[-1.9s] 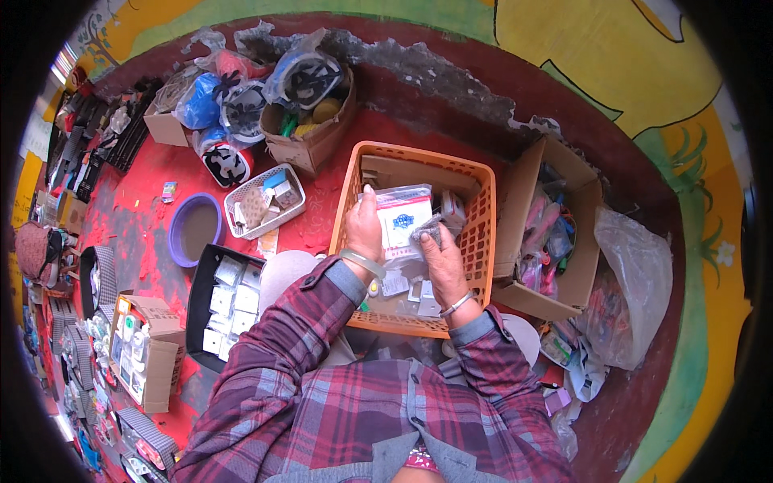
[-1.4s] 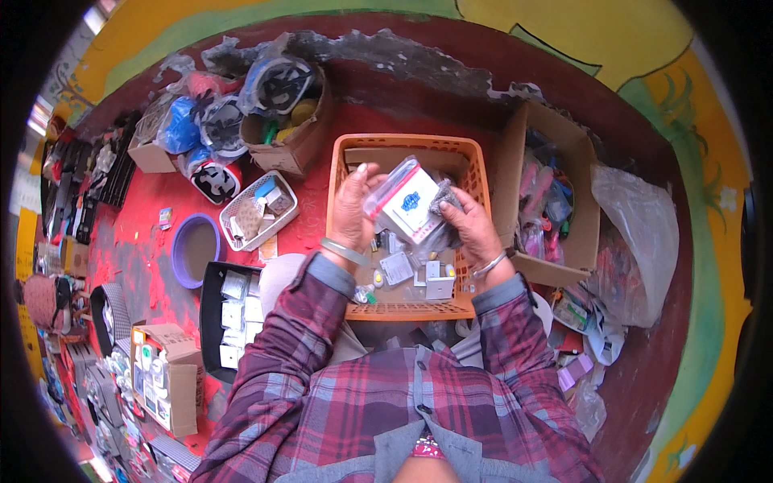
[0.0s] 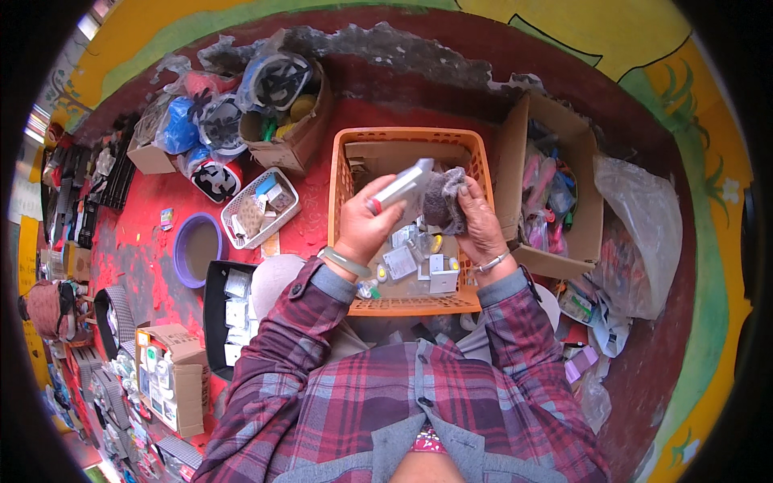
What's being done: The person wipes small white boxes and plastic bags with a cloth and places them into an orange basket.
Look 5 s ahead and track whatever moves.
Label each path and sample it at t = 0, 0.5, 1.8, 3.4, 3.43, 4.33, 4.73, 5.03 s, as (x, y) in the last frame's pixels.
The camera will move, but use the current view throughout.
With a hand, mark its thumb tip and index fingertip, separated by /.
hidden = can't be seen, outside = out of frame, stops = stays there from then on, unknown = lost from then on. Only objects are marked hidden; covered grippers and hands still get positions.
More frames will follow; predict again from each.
white box in clear zip bag: (402, 187) (402, 211) (400, 202) (373, 179) (373, 180) (404, 177) (392, 185) (404, 197)
grey cloth: (444, 199) (450, 207) (480, 190) (503, 185) (500, 183) (389, 189) (449, 195) (461, 204)
left hand: (403, 206)/(396, 181) (395, 204)/(401, 192) (390, 197)/(395, 187) (355, 179)/(363, 163) (356, 180)/(363, 163) (368, 182)/(389, 177) (359, 175)/(381, 166) (378, 180)/(400, 173)
right hand: (464, 187)/(452, 175) (460, 195)/(445, 177) (507, 171)/(497, 166) (520, 175)/(519, 162) (517, 174)/(517, 159) (401, 233)/(381, 207) (468, 180)/(459, 170) (464, 184)/(452, 168)

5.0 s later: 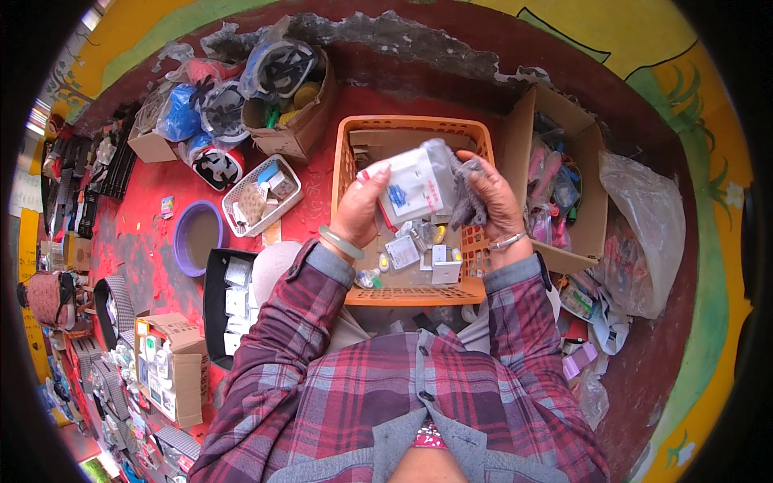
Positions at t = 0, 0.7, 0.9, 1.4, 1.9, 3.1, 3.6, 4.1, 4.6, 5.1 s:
white box in clear zip bag: (411, 185) (435, 182) (414, 193) (411, 185) (422, 215) (386, 177) (387, 168) (379, 160) (384, 163) (371, 160)
grey cloth: (469, 193) (445, 206) (407, 210) (461, 153) (431, 168) (457, 175) (406, 159) (419, 224) (409, 187) (379, 225)
left hand: (385, 167)/(407, 160) (391, 171)/(419, 186) (376, 169)/(422, 174) (375, 166)/(421, 161) (418, 198)/(444, 183) (355, 167)/(388, 148) (368, 167)/(401, 153) (347, 150)/(380, 133) (360, 161)/(387, 145) (342, 153)/(377, 135)
right hand: (472, 174)/(460, 157) (438, 207)/(436, 199) (405, 243)/(399, 236) (453, 175)/(450, 142) (430, 170)/(426, 151) (463, 158)/(452, 138) (388, 205)/(380, 171) (440, 187)/(414, 183) (394, 201)/(420, 153) (397, 238)/(379, 206)

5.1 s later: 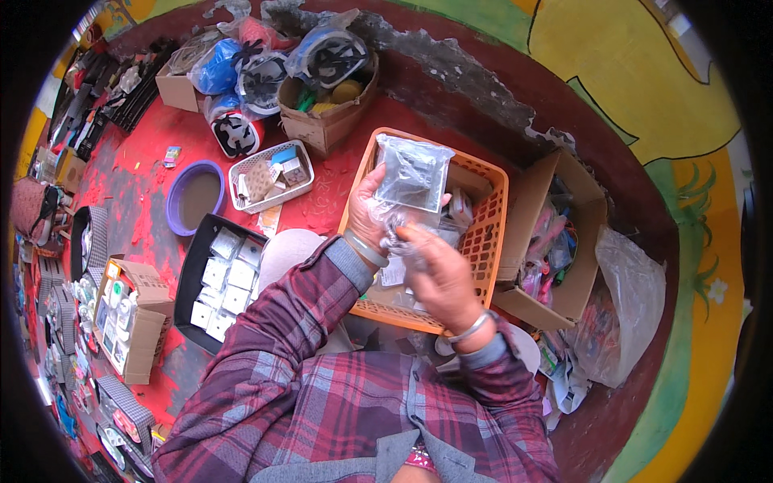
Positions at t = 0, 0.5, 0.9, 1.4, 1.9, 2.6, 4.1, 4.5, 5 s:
white box in clear zip bag: (411, 179) (432, 208) (442, 225) (433, 264) (445, 248) (441, 241) (448, 235) (444, 223) (435, 231)
grey cloth: (405, 244) (465, 202) (470, 197) (449, 230) (496, 219) (491, 225) (488, 217) (517, 226) (438, 216)
left hand: (385, 164)/(423, 157) (424, 213)/(456, 197) (433, 232)/(461, 209) (443, 267)/(462, 250) (442, 250)/(466, 231) (436, 246)/(458, 228) (430, 206)/(450, 208) (417, 197)/(440, 200) (432, 218)/(449, 218)
right hand: (417, 260)/(411, 226) (476, 224)/(476, 195) (486, 203)/(477, 197) (447, 224)/(450, 219) (520, 199)/(499, 198) (516, 202)/(498, 202) (498, 205)/(497, 208) (547, 205)/(542, 203) (446, 229)/(446, 206)

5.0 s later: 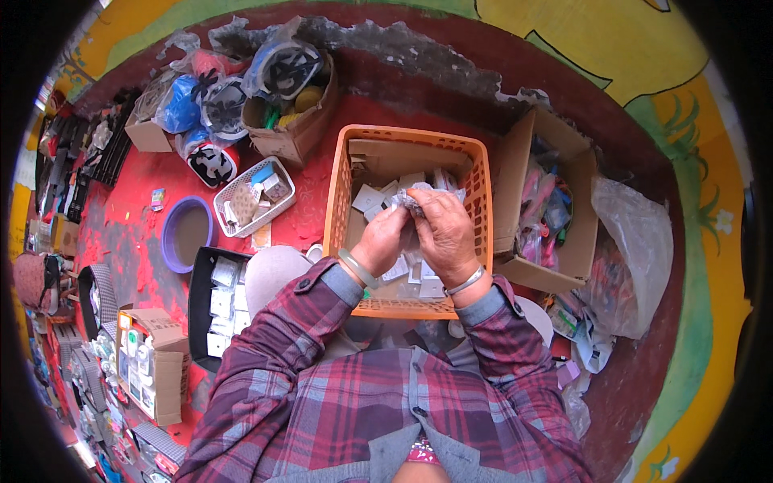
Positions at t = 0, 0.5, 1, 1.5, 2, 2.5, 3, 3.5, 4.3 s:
white box in clear zip bag: (413, 217) (414, 228) (400, 208) (399, 189) (410, 180) (411, 180) (391, 175) (403, 186) (414, 202)
grey cloth: (411, 202) (415, 204) (414, 181) (387, 228) (398, 207) (389, 201) (465, 206) (421, 205) (451, 209)
left hand: (406, 205)/(425, 202) (406, 204)/(424, 201) (388, 190)/(414, 184) (361, 172)/(389, 161) (369, 174)/(396, 158) (373, 178)/(395, 159) (352, 159)/(389, 148) (388, 179)/(414, 174) (395, 183)/(421, 180)
right hand: (422, 213)/(416, 190) (429, 206)/(419, 188) (419, 206)/(417, 184) (396, 229)/(387, 213) (404, 215)/(403, 188) (392, 219)/(386, 198) (488, 180)/(475, 163) (425, 194)/(431, 166) (455, 179)/(443, 173)

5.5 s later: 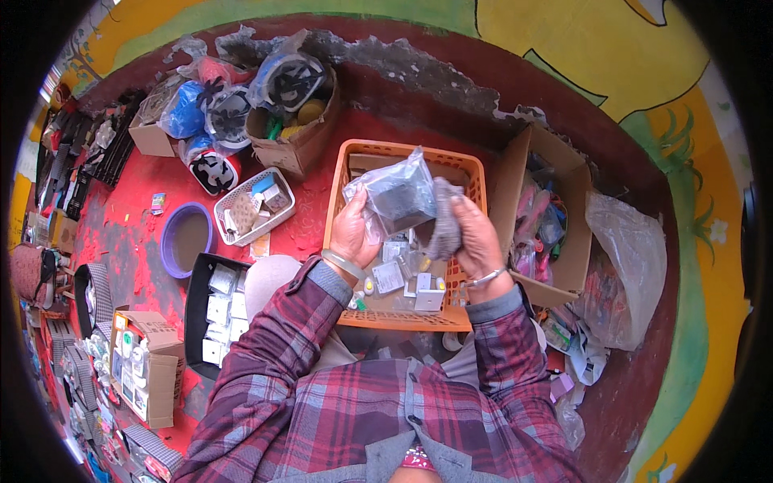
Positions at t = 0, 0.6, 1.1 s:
white box in clear zip bag: (397, 196) (405, 210) (392, 197)
grey cloth: (444, 220) (443, 218) (465, 217)
left hand: (362, 184)/(387, 174) (376, 192)/(398, 187) (367, 184)/(386, 174)
right hand: (459, 199)/(447, 190) (448, 213)/(445, 200) (481, 195)/(469, 182)

